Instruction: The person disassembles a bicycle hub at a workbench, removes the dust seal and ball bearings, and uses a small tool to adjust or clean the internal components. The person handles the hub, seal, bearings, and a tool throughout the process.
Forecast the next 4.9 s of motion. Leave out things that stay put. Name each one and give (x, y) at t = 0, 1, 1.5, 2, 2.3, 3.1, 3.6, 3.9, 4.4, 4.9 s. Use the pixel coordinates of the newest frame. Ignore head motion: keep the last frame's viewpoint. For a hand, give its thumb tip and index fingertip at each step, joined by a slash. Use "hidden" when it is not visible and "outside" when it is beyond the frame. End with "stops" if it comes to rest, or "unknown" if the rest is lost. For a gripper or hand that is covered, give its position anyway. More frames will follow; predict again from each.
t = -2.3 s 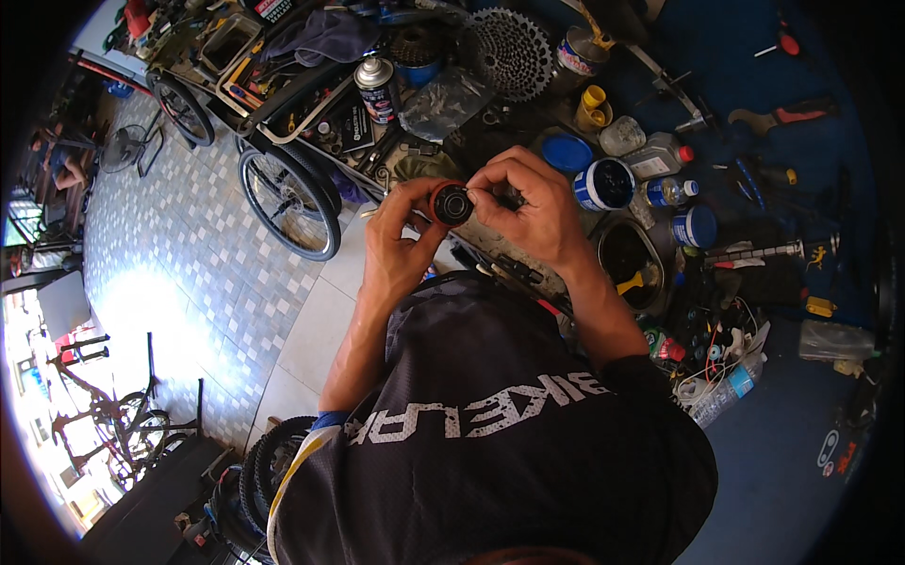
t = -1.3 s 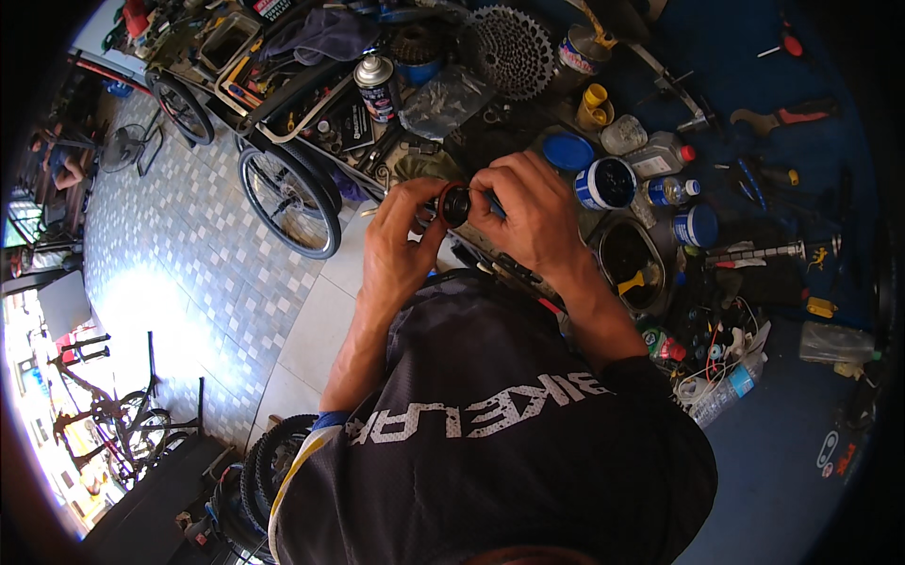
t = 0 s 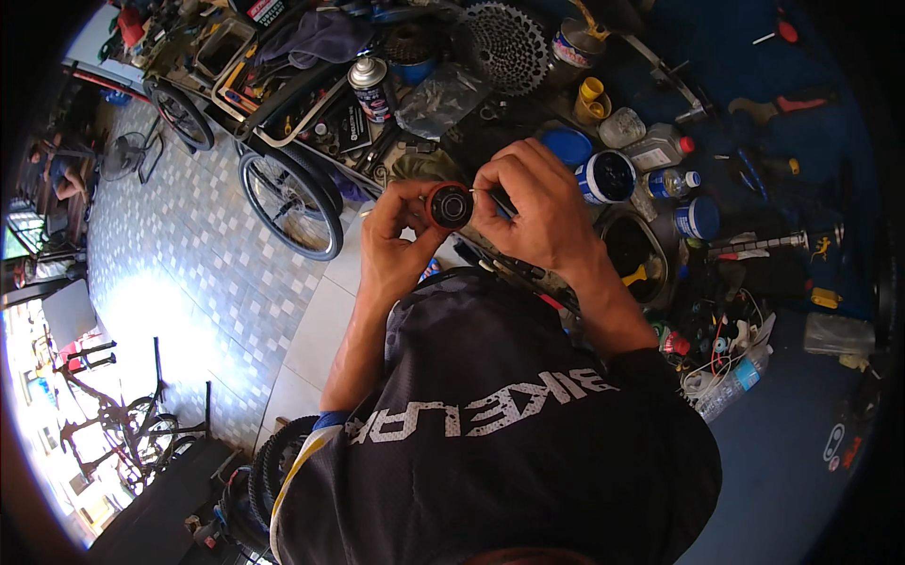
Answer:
black freehub body with red seal ring: (450, 206) (456, 205) (458, 206) (459, 207) (455, 206) (431, 163) (424, 182) (427, 182) (434, 184) (438, 183)
left hand: (452, 222)/(435, 191) (448, 214)/(442, 186) (439, 220)/(444, 190) (440, 216)/(450, 185) (447, 218)/(440, 182) (440, 188)/(429, 157) (435, 202)/(426, 165) (438, 201)/(428, 161) (444, 201)/(434, 161) (443, 202)/(436, 165)
right hand: (485, 194)/(491, 184) (484, 189)/(484, 179) (486, 191)/(484, 186) (484, 194)/(486, 186) (478, 190)/(482, 178) (496, 131)/(500, 129) (505, 172)/(507, 168) (508, 174)/(508, 168) (514, 142)/(509, 135) (520, 133)/(519, 122)

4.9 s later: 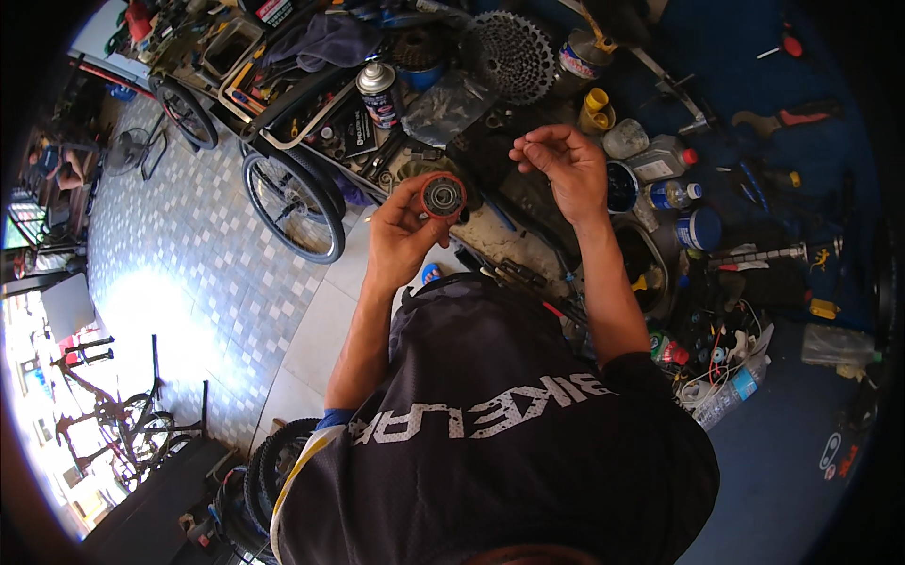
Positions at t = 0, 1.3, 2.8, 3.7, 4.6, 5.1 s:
black freehub body with red seal ring: (444, 196) (453, 203) (457, 204) stops
right hand: (526, 148)/(525, 137) (470, 194)/(474, 178) (477, 185)/(483, 180) (478, 190)/(481, 179) (480, 191)/(479, 184) (477, 199)/(478, 186)

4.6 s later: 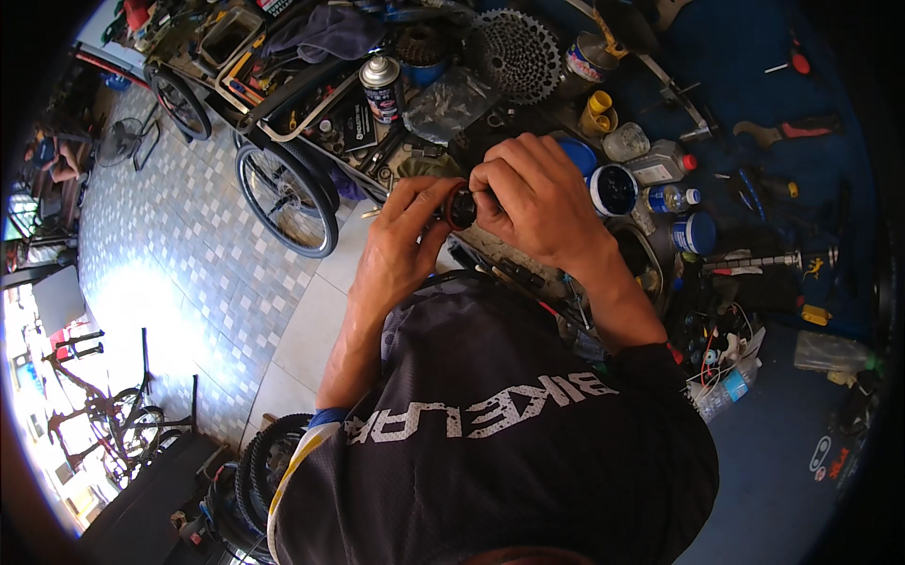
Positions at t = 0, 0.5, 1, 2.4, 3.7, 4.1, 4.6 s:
left hand: (444, 225)/(453, 182) (441, 229)/(454, 184) (439, 229)/(456, 188) (448, 231)/(455, 195) (454, 231)/(450, 197) (460, 224)/(448, 187) (467, 234)/(440, 199)
right hand: (487, 191)/(487, 184) (484, 199)/(487, 187) (485, 202)/(489, 192) (497, 198)/(470, 190) (536, 216)/(539, 206) (530, 219)/(537, 211) (535, 192)/(535, 180)

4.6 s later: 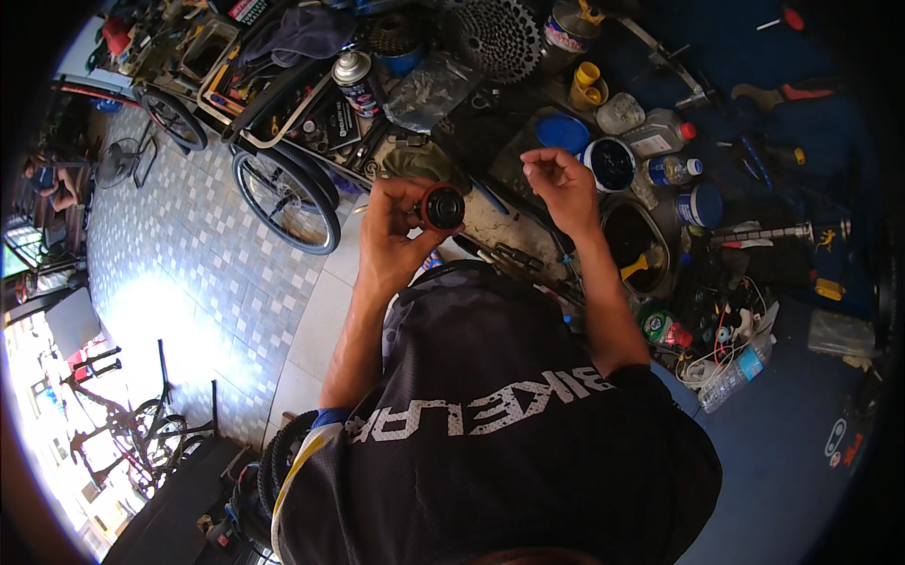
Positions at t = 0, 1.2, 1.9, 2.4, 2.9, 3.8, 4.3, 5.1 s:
black freehub body with red seal ring: (443, 208) (441, 213) (445, 217) (462, 217) (455, 212) (448, 181) (444, 174) (439, 174)
left hand: (453, 223)/(420, 190) (440, 222)/(411, 205) (451, 233)/(426, 204) (459, 240)/(435, 193) (458, 227)/(440, 187) (455, 198)/(429, 167) (456, 193)/(429, 171) (447, 192)/(434, 169)
right hand: (525, 173)/(524, 160) (458, 203)/(457, 186) (455, 196)/(451, 180) (458, 206)/(445, 198) (486, 203)/(438, 198) (475, 178)/(473, 141) (465, 187)/(473, 123) (457, 182)/(463, 118)

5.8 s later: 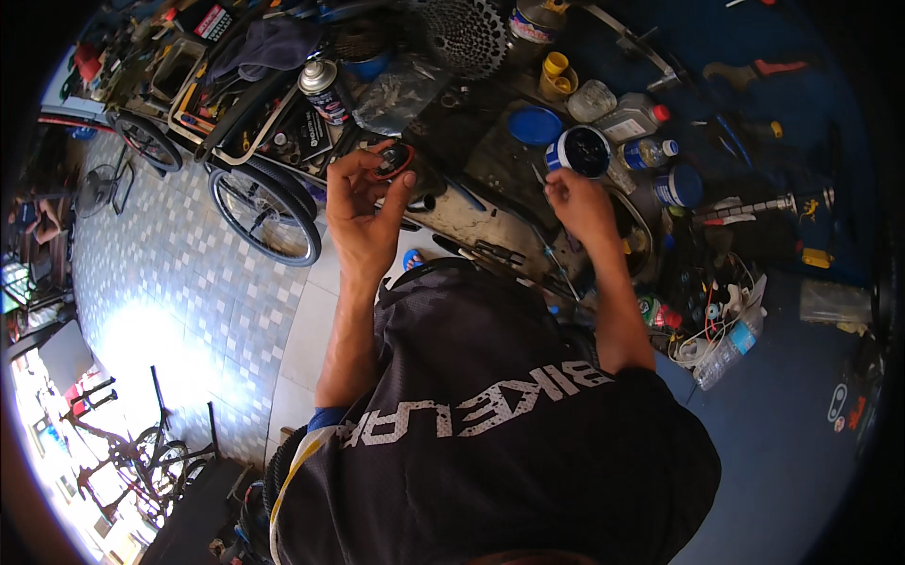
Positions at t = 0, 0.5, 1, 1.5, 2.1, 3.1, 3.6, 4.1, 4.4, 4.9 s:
black freehub body with red seal ring: (393, 160) (350, 167) (350, 184) (377, 170) (392, 177) stops
pointed metal blade tool: (542, 181) (549, 189) (456, 172) (455, 206) (448, 201) (442, 201) (466, 219) (444, 203) (462, 219) (439, 197)
left hand: (409, 177)/(375, 157) (363, 179)/(331, 166) (364, 187)/(341, 178) (392, 172)/(370, 166) (405, 183)/(384, 174) stops
right hand: (548, 187)/(552, 176) (555, 218)/(561, 198) (478, 198)/(470, 174) (459, 217)/(451, 196) (462, 212)/(464, 216) (469, 229)/(446, 205) (491, 242)/(476, 217) (450, 216)/(451, 205) (471, 232)/(470, 222) (454, 221)/(440, 200)

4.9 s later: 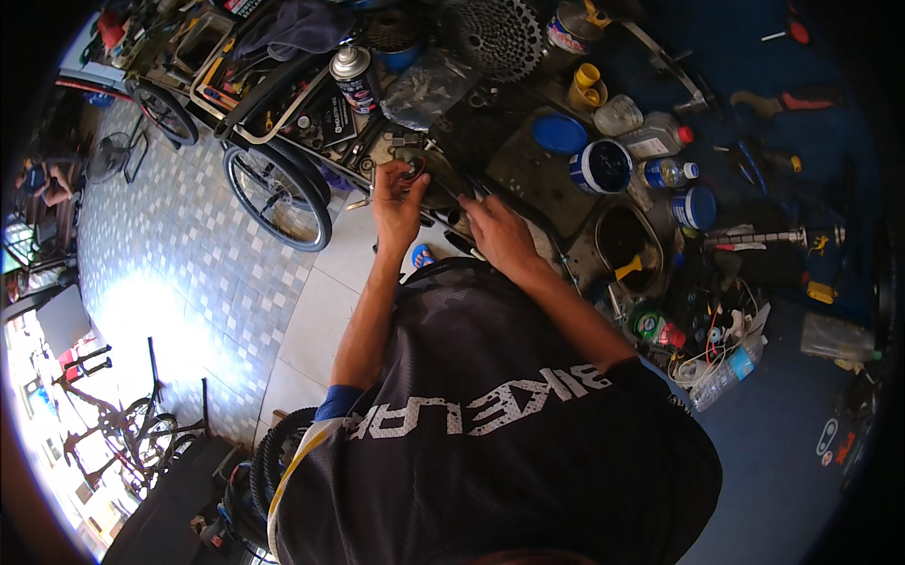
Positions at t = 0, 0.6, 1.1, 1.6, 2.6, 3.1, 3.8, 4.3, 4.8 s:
black freehub body with red seal ring: (412, 168) (411, 172) (412, 172) (411, 173) (404, 185) (397, 176) (393, 183) (417, 186) (418, 185)
pointed metal blade tool: (460, 196) (480, 204) (453, 219) (470, 237) (446, 235) (454, 243) (489, 219) (458, 192) (458, 188)
left hand: (426, 178)/(407, 167) (425, 180)/(405, 170) (425, 180)/(407, 169) (425, 180)/(405, 170) (418, 195)/(398, 183) (410, 186)/(391, 174) (408, 195)/(390, 180) (428, 202)/(418, 181) (422, 201)/(420, 179)
right hand: (472, 222)/(461, 199) (496, 238)/(485, 220) (464, 241)/(460, 222) (478, 255)/(474, 232) (446, 245)/(446, 222) (460, 270)/(457, 247) (506, 244)/(492, 219) (446, 195)/(447, 180) (439, 194)/(437, 176)

